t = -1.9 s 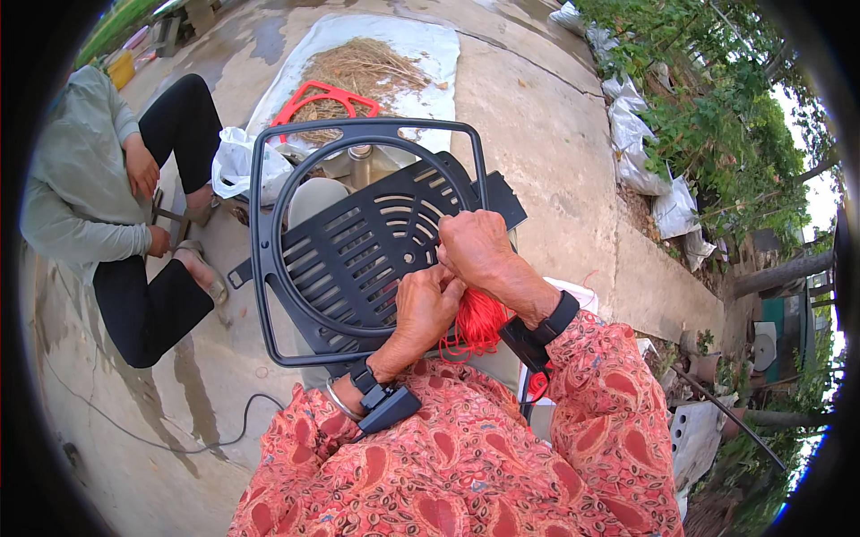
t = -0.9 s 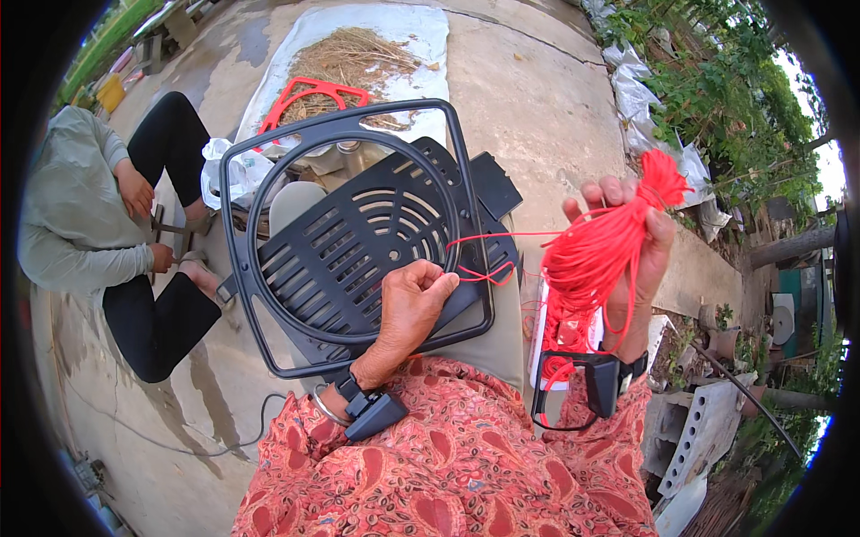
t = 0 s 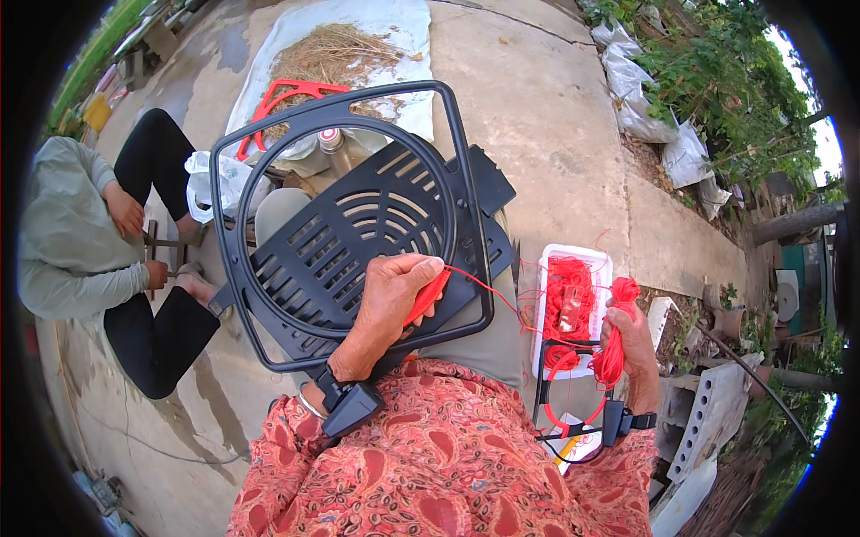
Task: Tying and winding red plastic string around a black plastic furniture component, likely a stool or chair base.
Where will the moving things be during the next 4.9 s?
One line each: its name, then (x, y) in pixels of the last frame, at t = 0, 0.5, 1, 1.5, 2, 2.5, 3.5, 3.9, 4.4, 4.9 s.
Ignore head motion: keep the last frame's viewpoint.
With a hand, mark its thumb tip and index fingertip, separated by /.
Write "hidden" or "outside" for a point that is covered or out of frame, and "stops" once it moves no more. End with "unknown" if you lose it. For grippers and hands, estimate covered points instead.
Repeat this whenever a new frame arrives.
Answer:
black plastic frame with ring: (349, 226) (347, 231) (343, 218) (323, 221) (336, 239) (347, 239) (343, 254) (372, 242) (381, 242) (388, 244)
bundle of red plastic string: (615, 333) (527, 335) (471, 292) (448, 268) (463, 308) (465, 292) (617, 265) (654, 367) (635, 350) (539, 343)
left hand: (438, 259)/(441, 283) (446, 265)/(450, 276) (461, 267)/(454, 266) (451, 264)/(444, 262) (456, 278)/(452, 278) (459, 278)/(450, 279) (441, 278)/(436, 283) (464, 277)/(460, 278) (469, 280)/(476, 302) (475, 278)/(485, 298)
right hand: (613, 307)/(612, 307) (517, 346)/(518, 302) (462, 299)/(476, 272) (457, 284)/(466, 272) (428, 252)/(446, 236) (420, 235)/(433, 219) (672, 176)/(639, 191) (655, 353)/(653, 349) (628, 326)/(630, 326) (524, 333)/(524, 316)

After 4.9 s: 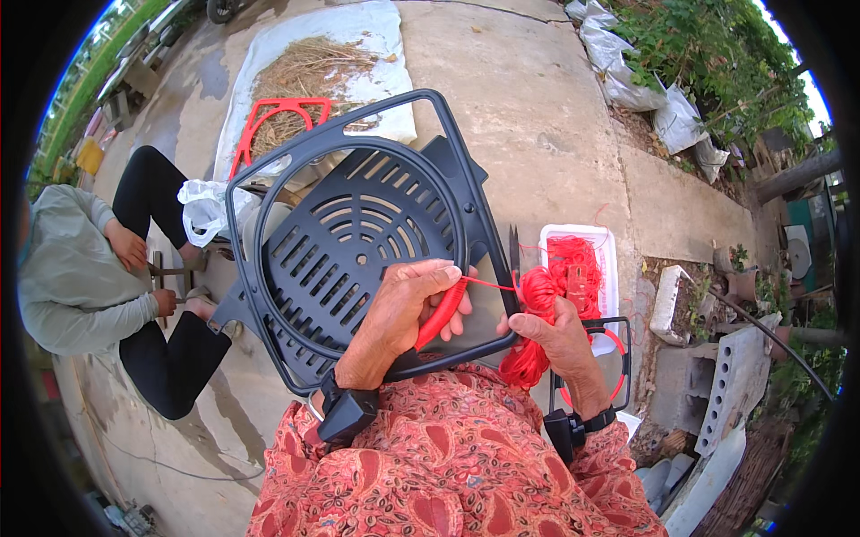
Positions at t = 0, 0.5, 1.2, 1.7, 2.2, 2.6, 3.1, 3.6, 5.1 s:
black plastic frame with ring: (363, 244) (372, 259) (323, 233) (295, 213) (308, 219) (314, 228) (323, 232) (325, 232) (333, 226)
bundle of red plastic string: (532, 326) (534, 325) (527, 333) (481, 346) (437, 277) (433, 284) (435, 287) (442, 283) (601, 326)
left hand: (453, 267)/(468, 286) (462, 279)/(473, 299) (421, 251)/(427, 274) (416, 256)/(399, 253) (430, 261)/(413, 259) (425, 261)/(407, 263) (427, 265)/(414, 261) (430, 269)/(418, 253) (429, 260)/(436, 269)
right hand: (513, 317)/(514, 300) (515, 316)/(518, 309) (509, 312)/(508, 311) (473, 365)/(479, 307) (434, 284)/(439, 252) (444, 295)/(452, 278) (406, 238)/(417, 220) (383, 223)/(395, 206) (586, 311)/(585, 298)

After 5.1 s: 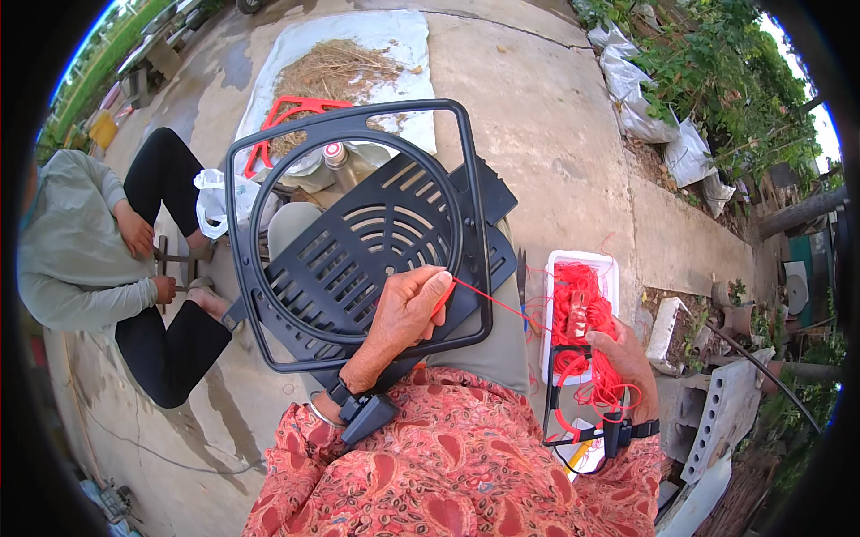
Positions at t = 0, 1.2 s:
black plastic frame with ring: (357, 235) (344, 246)
bundle of red plastic string: (603, 352) (454, 295)
right hand: (591, 337)/(590, 324) (463, 306)/(465, 285)

